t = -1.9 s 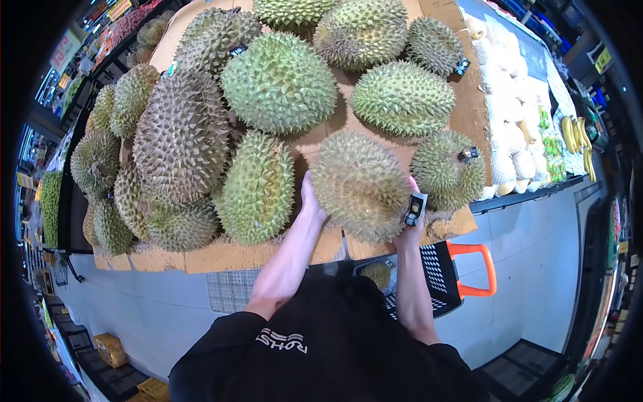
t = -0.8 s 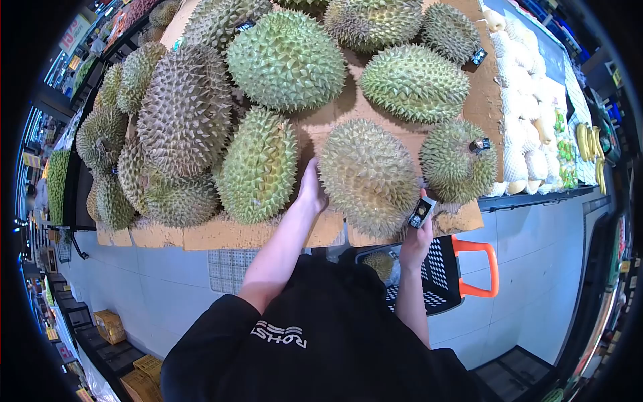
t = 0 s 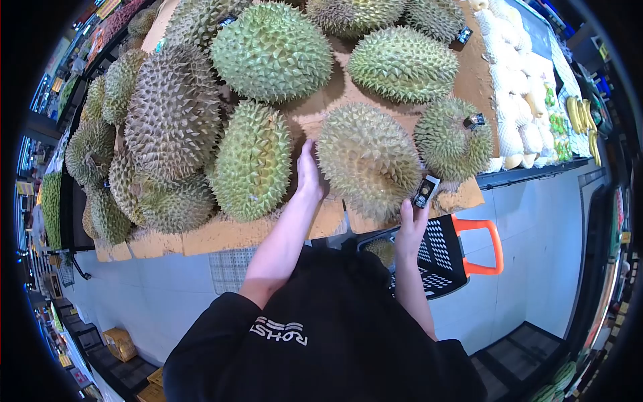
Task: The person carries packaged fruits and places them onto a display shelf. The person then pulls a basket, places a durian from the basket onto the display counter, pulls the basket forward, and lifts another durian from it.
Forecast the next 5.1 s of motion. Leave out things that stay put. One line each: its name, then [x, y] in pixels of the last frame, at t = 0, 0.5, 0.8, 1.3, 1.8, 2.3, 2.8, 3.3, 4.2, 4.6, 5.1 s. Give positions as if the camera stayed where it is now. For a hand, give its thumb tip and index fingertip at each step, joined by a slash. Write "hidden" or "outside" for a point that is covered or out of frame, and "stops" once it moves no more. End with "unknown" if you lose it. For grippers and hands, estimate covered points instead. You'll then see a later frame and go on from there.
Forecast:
large yellow-brown durian with tag: [369, 161] [369, 160] [370, 160] [370, 161] [373, 159] [373, 160] [363, 163] [358, 156] [359, 152] [361, 149] [363, 147]
left hand: [312, 140]/[332, 137] [318, 128]/[342, 127] [320, 128]/[342, 130] [318, 131]/[339, 130] [322, 134]/[345, 136] [322, 133]/[346, 130] [308, 164]/[319, 155] [304, 162]/[314, 153] [304, 158]/[311, 149] [303, 159]/[309, 151] [311, 161]/[308, 155]
right hand: [404, 202]/[416, 187] [406, 202]/[419, 187] [406, 203]/[415, 193] [406, 203]/[419, 189] [406, 203]/[415, 191] [409, 203]/[418, 192] [415, 190]/[421, 176] [409, 185]/[414, 171] [414, 180]/[414, 168] [419, 180]/[416, 172] [423, 179]/[416, 173]

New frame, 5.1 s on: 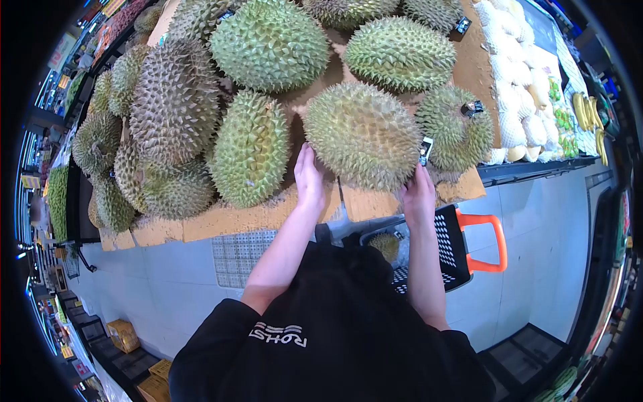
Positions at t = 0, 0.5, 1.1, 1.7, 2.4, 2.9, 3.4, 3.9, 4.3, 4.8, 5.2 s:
large yellow-brown durian with tag: [362, 136] [364, 134] [368, 132] [378, 133] stops
left hand: [308, 149]/[307, 143] [316, 152]/[311, 145] [327, 153]/[313, 142] [320, 159]/[307, 147] [332, 272]/[330, 260] [277, 319]/[276, 317] [306, 332]/[305, 327] [378, 361]/[372, 356] [390, 384]/[386, 380] [427, 386]/[424, 383] [443, 376]/[440, 374]
right hand: [420, 167]/[413, 161] [422, 164]/[413, 158] [423, 168]/[414, 162] [420, 194]/[417, 181] [386, 262]/[384, 258] [403, 323]/[402, 321] [472, 296]/[477, 290] [501, 256]/[510, 243] [492, 245]/[496, 239] [492, 248]/[495, 242] [488, 245]/[490, 239]

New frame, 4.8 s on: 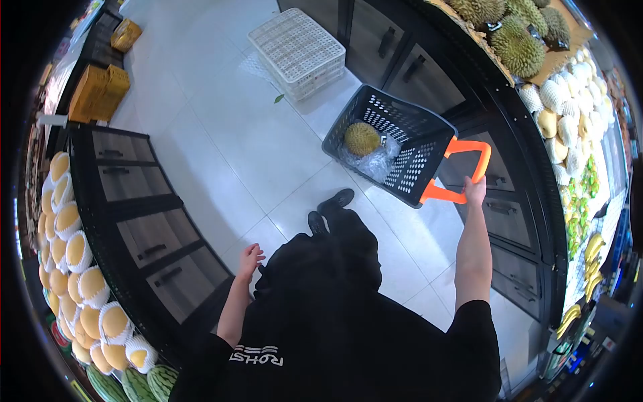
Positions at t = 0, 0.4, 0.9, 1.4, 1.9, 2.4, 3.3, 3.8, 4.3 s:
black shopping basket with orange handle: [389, 146] [383, 146] [367, 141] [342, 138] [330, 142] [314, 142] [264, 129] [245, 115] [224, 99]
small round yellow-green durian with tag: [362, 139] [356, 141] [343, 141] [321, 142] [308, 147] [298, 149] [263, 134] [249, 120] [236, 103]
left hand: [257, 245]/[258, 244] [281, 259]/[281, 258] [416, 185]/[409, 178] [430, 159]/[418, 148] [420, 142]/[408, 135] [398, 135]/[386, 130] [282, 129]/[287, 140] [236, 118]/[242, 129] [201, 104]/[202, 111]
right hand: [467, 178]/[473, 178] [467, 168]/[473, 168] [457, 150]/[461, 149] [427, 132]/[436, 120] [401, 102]/[401, 79] [362, 101]/[369, 98] [276, 112]/[288, 109] [239, 102]/[253, 101] [201, 86]/[217, 89]

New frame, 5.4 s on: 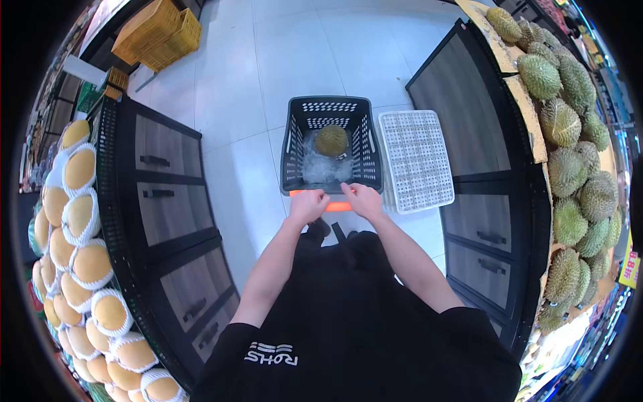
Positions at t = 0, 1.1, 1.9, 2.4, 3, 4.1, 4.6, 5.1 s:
black shopping basket with orange handle: [331, 146] [346, 67] [359, 28] [370, 13] [390, 1] outside outside outside
small round yellow-green durian with tag: [332, 141] [350, 64] [362, 26] [372, 9] outside outside outside outside
left hand: [326, 197]/[321, 200] [327, 104]/[321, 108] [339, 51]/[333, 54] [352, 26]/[346, 29] [367, 6]/[361, 8] outside outside outside
right hand: [344, 186]/[349, 191] [347, 98]/[352, 106] [357, 48]/[361, 57] [367, 29]/[371, 37] [381, 9]/[384, 18] outside outside outside

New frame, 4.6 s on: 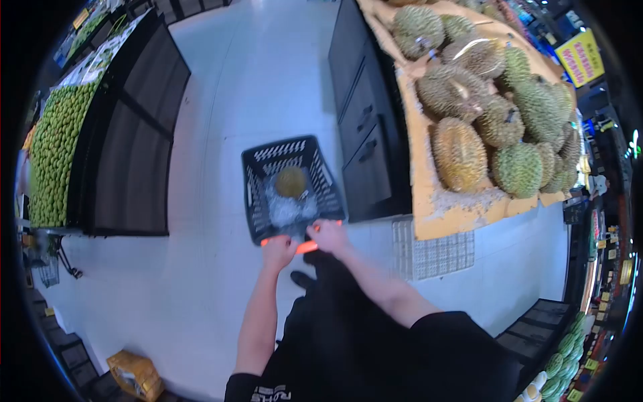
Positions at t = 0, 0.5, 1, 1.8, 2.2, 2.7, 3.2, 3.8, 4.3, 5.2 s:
black shopping basket with orange handle: [292, 191] [286, 161] [288, 144] [300, 121] [302, 114] [308, 113] [311, 117] [310, 130] [306, 133] [306, 137]
small round yellow-green durian with tag: [290, 182] [290, 131] [285, 102] [292, 69] [309, 58] [312, 53] [302, 57] [301, 67] [306, 70] [316, 73]
left hand: [295, 242]/[289, 246] [276, 183]/[271, 188] [271, 143]/[266, 148] [271, 96]/[267, 102] [276, 84]/[270, 89] [285, 71]/[282, 78] [235, 60]/[234, 65] [240, 53]/[239, 59] [242, 60]/[241, 65] [285, 44]/[283, 48]
right hand: [310, 229]/[317, 229] [293, 171]/[299, 176] [287, 135]/[294, 141] [287, 92]/[293, 100] [291, 76]/[294, 85] [312, 78]/[316, 85] [310, 78]/[320, 86] [303, 97]/[299, 101] [297, 105]/[294, 109] [300, 111]/[295, 122]

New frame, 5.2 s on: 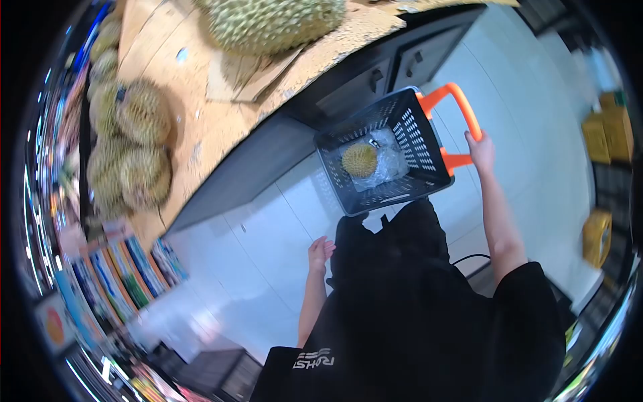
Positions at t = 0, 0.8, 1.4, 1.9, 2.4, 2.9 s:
small round yellow-green durian with tag: [360, 160] [379, 149] [368, 156] stops
left hand: [323, 238]/[326, 237] [355, 168]/[351, 171] [358, 144]/[349, 144] [359, 143]/[350, 146] [359, 144]/[354, 148] [360, 146]/[356, 147]
right hand: [468, 133]/[478, 132] [391, 177]/[395, 177] [378, 165]/[377, 174] [377, 166]/[372, 174] [378, 166]/[371, 174] [384, 166]/[377, 173]

